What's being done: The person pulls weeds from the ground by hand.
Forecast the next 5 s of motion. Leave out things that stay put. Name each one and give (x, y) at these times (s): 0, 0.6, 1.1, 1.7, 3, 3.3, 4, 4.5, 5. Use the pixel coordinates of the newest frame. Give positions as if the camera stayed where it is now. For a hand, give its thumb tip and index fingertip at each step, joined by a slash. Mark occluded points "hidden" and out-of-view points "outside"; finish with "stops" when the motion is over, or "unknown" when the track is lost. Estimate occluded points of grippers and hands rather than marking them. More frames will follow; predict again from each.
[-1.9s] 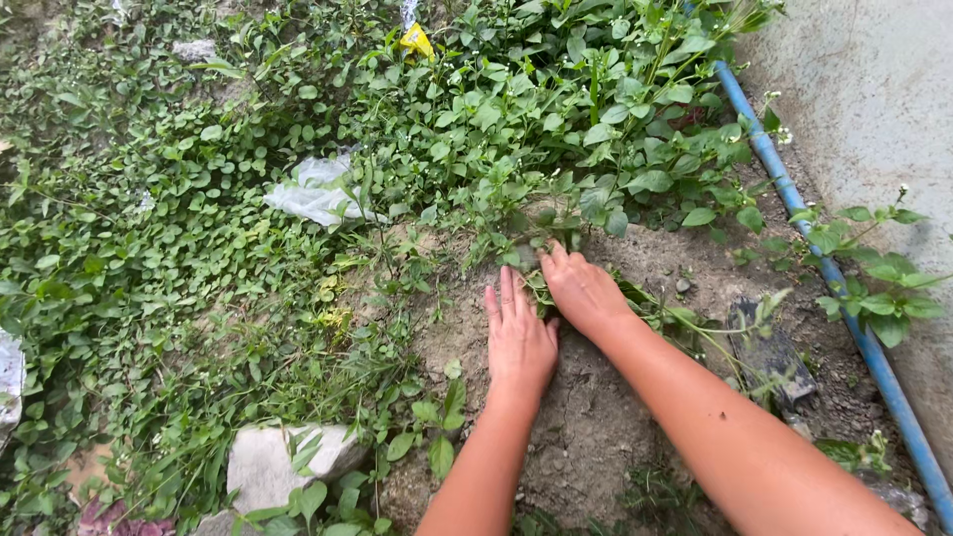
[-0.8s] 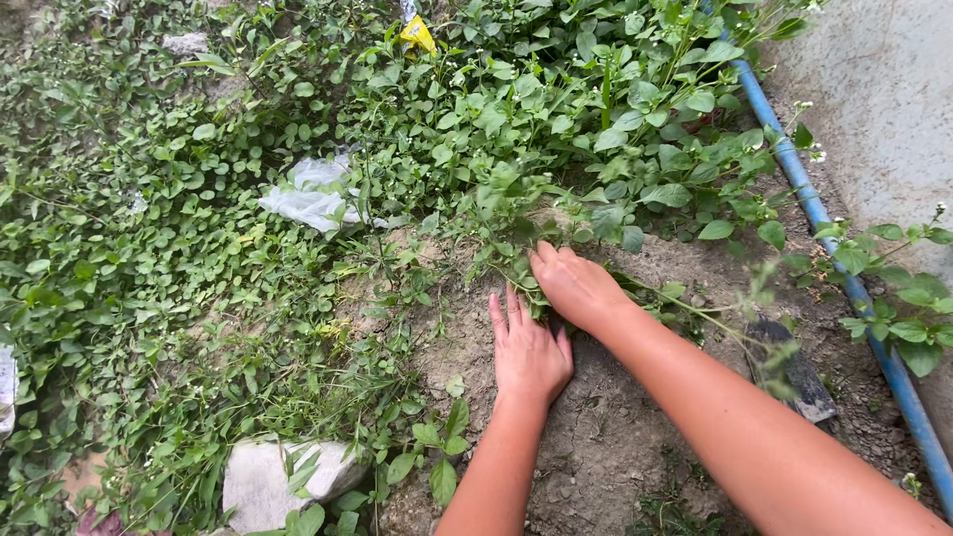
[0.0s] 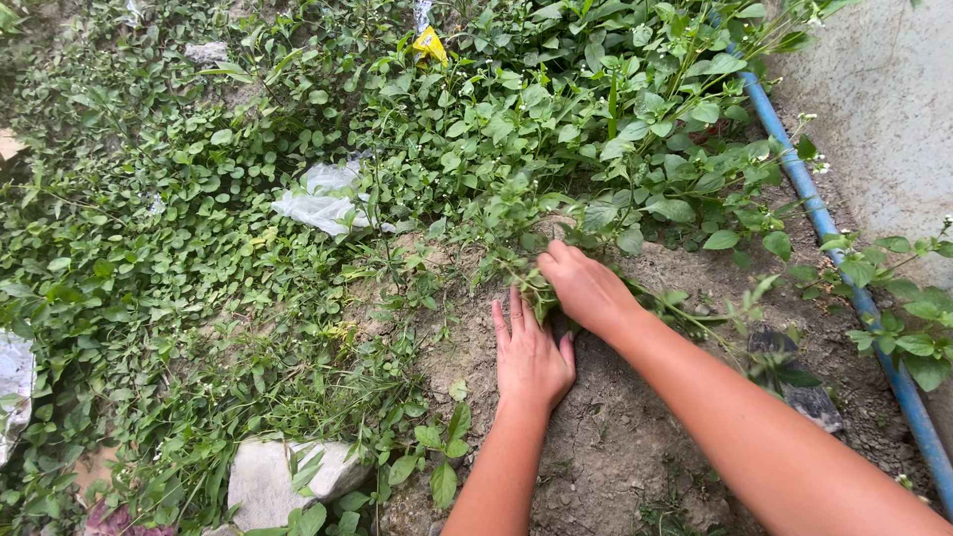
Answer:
bunch of green weeds: (631, 293) (621, 288) (649, 314) (652, 282) (600, 355) (595, 380) (571, 341) (559, 298) (556, 289)
left hand: (570, 333)/(536, 290) (572, 328)/(522, 289) (570, 334)/(520, 286) (565, 339)/(519, 289) (472, 345)/(460, 294) (460, 349)/(447, 298) (438, 344)/(420, 294) (451, 331)/(439, 283) (431, 336)/(415, 287)
right hand: (559, 279)/(548, 266) (547, 259)/(546, 253) (585, 296)/(582, 282) (581, 258)/(583, 258) (525, 344)/(514, 330) (507, 350)/(503, 339) (486, 332)/(484, 325) (497, 288)/(506, 276) (493, 306)/(501, 293)

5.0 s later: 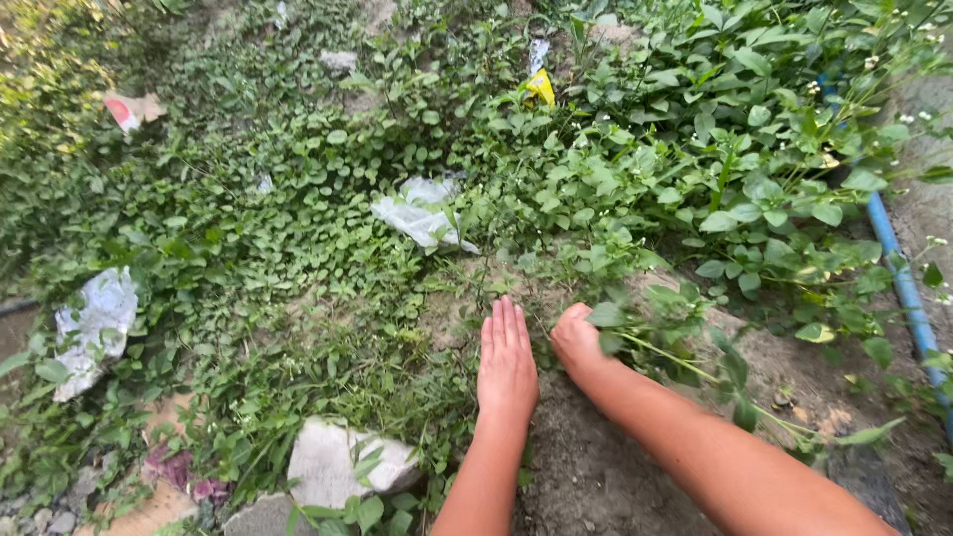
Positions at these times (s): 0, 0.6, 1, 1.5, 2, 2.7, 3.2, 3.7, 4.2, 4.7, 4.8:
bunch of green weeds: (637, 335) (646, 355) (645, 332) (636, 378) (591, 390) (555, 400) (570, 402) (594, 370) (536, 385) (527, 398) (523, 395)
left hand: (518, 354)/(513, 304) (510, 352)/(506, 305) (517, 350)/(511, 301) (450, 354)/(447, 305) (443, 383)/(434, 334) (443, 396)/(430, 353) (435, 392)/(425, 344) (405, 391)/(395, 343) (415, 385)/(389, 344) (419, 378)/(389, 345) (427, 382)/(389, 346)
right hand: (570, 338)/(580, 327) (571, 338)/(568, 330) (580, 304)/(583, 298) (574, 368)/(570, 362) (520, 407)/(507, 398) (484, 404)/(485, 395) (499, 409)/(501, 406) (546, 377)/(528, 365) (449, 418)/(441, 403) (459, 394)/(460, 383) (459, 392)/(461, 387)

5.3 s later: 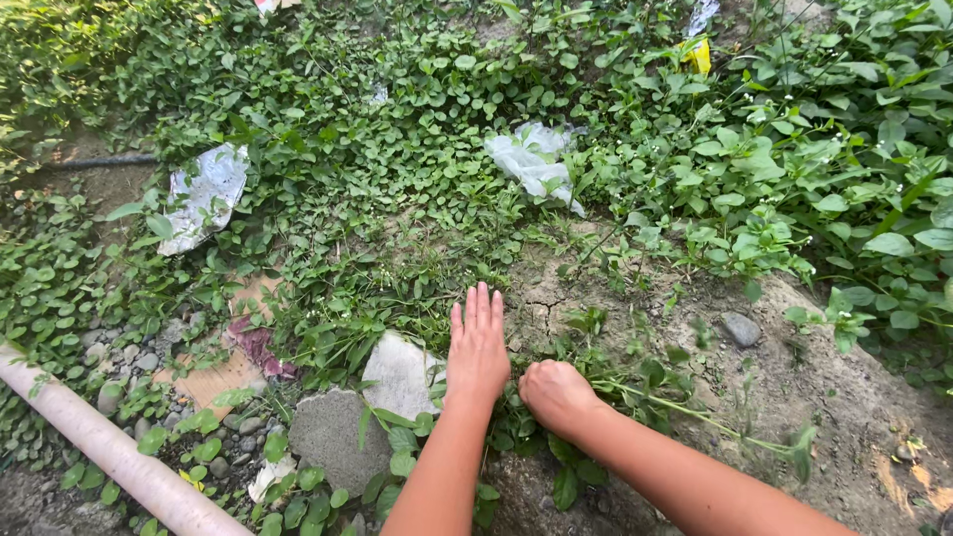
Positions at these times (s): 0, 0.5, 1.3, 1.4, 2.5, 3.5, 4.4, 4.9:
bunch of green weeds: (610, 387) (637, 391) (609, 350) (612, 350) (585, 394) (692, 351) (625, 382) (656, 377)
left hand: (488, 339)/(490, 289) (483, 341)/(496, 293) (483, 339)/(480, 289) (482, 339)/(480, 289) (476, 346)/(467, 298) (501, 333)/(488, 293) (494, 342)/(476, 302) (500, 346)/(482, 307)
right hand: (535, 392)/(540, 389) (576, 401)/(570, 391) (536, 333)/(534, 325) (538, 332)/(535, 325) (518, 403)/(521, 400) (650, 333)/(642, 324) (549, 395)/(541, 384) (597, 359)/(584, 351)

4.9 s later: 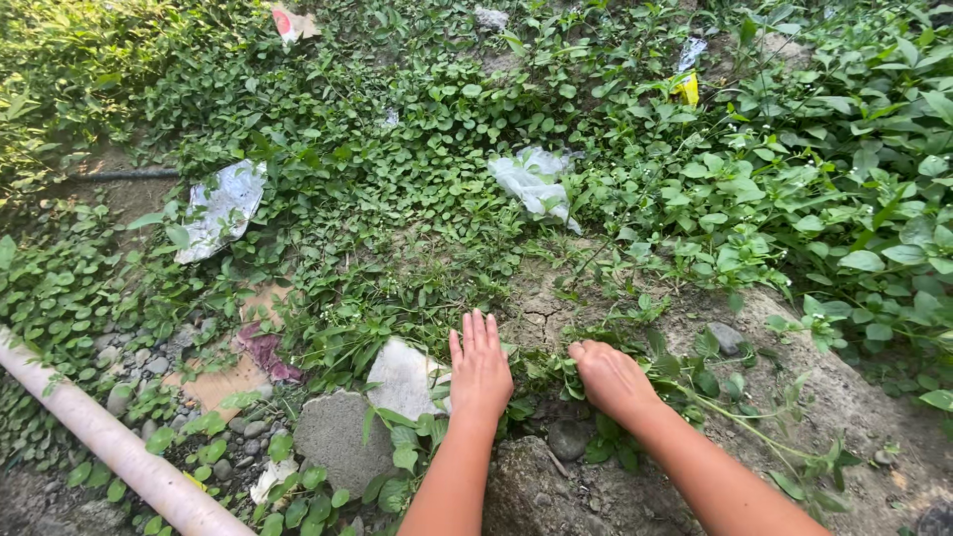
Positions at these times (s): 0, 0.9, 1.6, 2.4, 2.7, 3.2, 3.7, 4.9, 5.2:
bunch of green weeds: (651, 381) (594, 352) (620, 345) (596, 352) (571, 359) (555, 365) (546, 369) (531, 359) (532, 349)
left hand: (503, 351)/(486, 313) (478, 347)/(457, 312) (478, 345)/(457, 311) (464, 344)/(443, 311) (458, 350)/(434, 318) (451, 352)/(424, 322) (448, 351)/(423, 321) (452, 353)/(428, 326) (449, 355)/(425, 329)
right hand: (595, 364)/(583, 357) (532, 361)/(516, 355) (574, 335)/(560, 326) (550, 347)/(543, 344) (516, 360)/(509, 356) (497, 363)/(493, 361) (508, 341)/(508, 343) (491, 348)/(483, 338) (469, 351)/(473, 352)

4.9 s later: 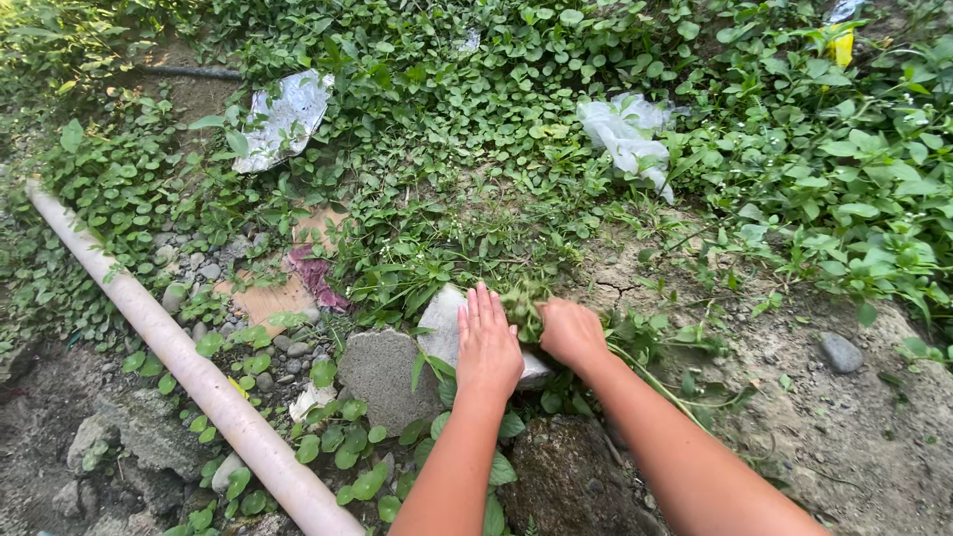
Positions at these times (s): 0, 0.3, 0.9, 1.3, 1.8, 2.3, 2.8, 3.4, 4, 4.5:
bunch of green weeds: (596, 345) (599, 335) (737, 387) (848, 392) (850, 356) (836, 356) outside outside outside outside
left hand: (512, 326)/(489, 293) (508, 327)/(485, 295) (568, 318)/(546, 279) (701, 326)/(689, 271) (787, 356)/(787, 299) (791, 343)/(790, 282) (810, 345)/(807, 283) (910, 361)/(917, 295) outside outside
right hand: (553, 326)/(544, 312) (528, 325)/(531, 326) (694, 354)/(695, 350) (873, 350)/(877, 344) (844, 301)/(854, 305) (846, 311)/(850, 304) outside outside outside outside

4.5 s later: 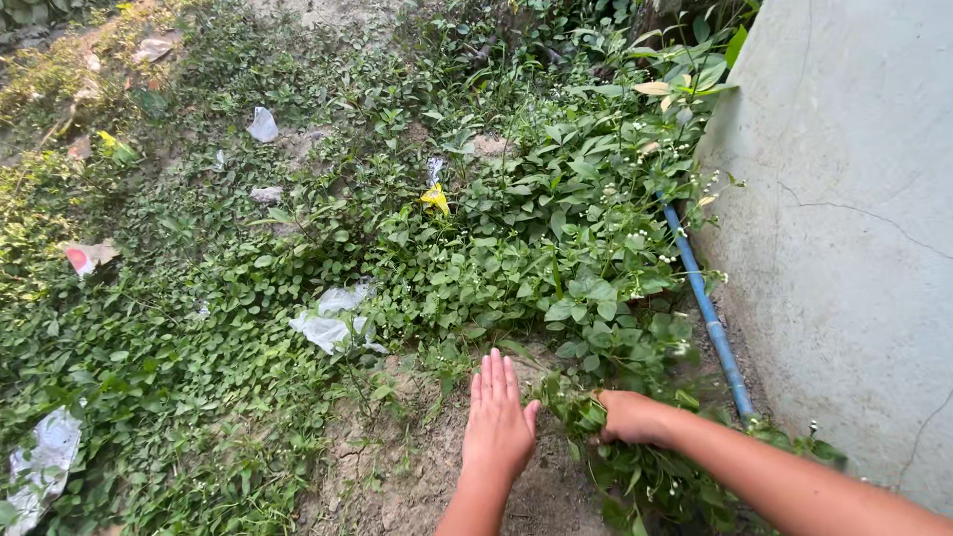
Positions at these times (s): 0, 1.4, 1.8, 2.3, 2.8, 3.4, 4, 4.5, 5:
bunch of green weeds: (625, 444) (604, 403) (563, 417) (566, 417) (565, 419) (677, 454) (648, 428) (633, 430) (674, 411)
left hand: (536, 396)/(503, 355) (488, 370)/(464, 337) (489, 369)/(468, 336) (497, 362)/(475, 328) (511, 362)/(489, 328) (582, 371)/(567, 325) (600, 385)/(586, 335) (600, 380)/(589, 343) (617, 375)/(606, 334)
right hand: (598, 443)/(589, 412) (581, 384)/(592, 379) (545, 397)/(535, 386) (543, 395)/(537, 375) (569, 422)/(570, 408) (693, 426)/(702, 442) (653, 378)/(657, 387) (633, 414)/(639, 402) (686, 384)/(690, 386)

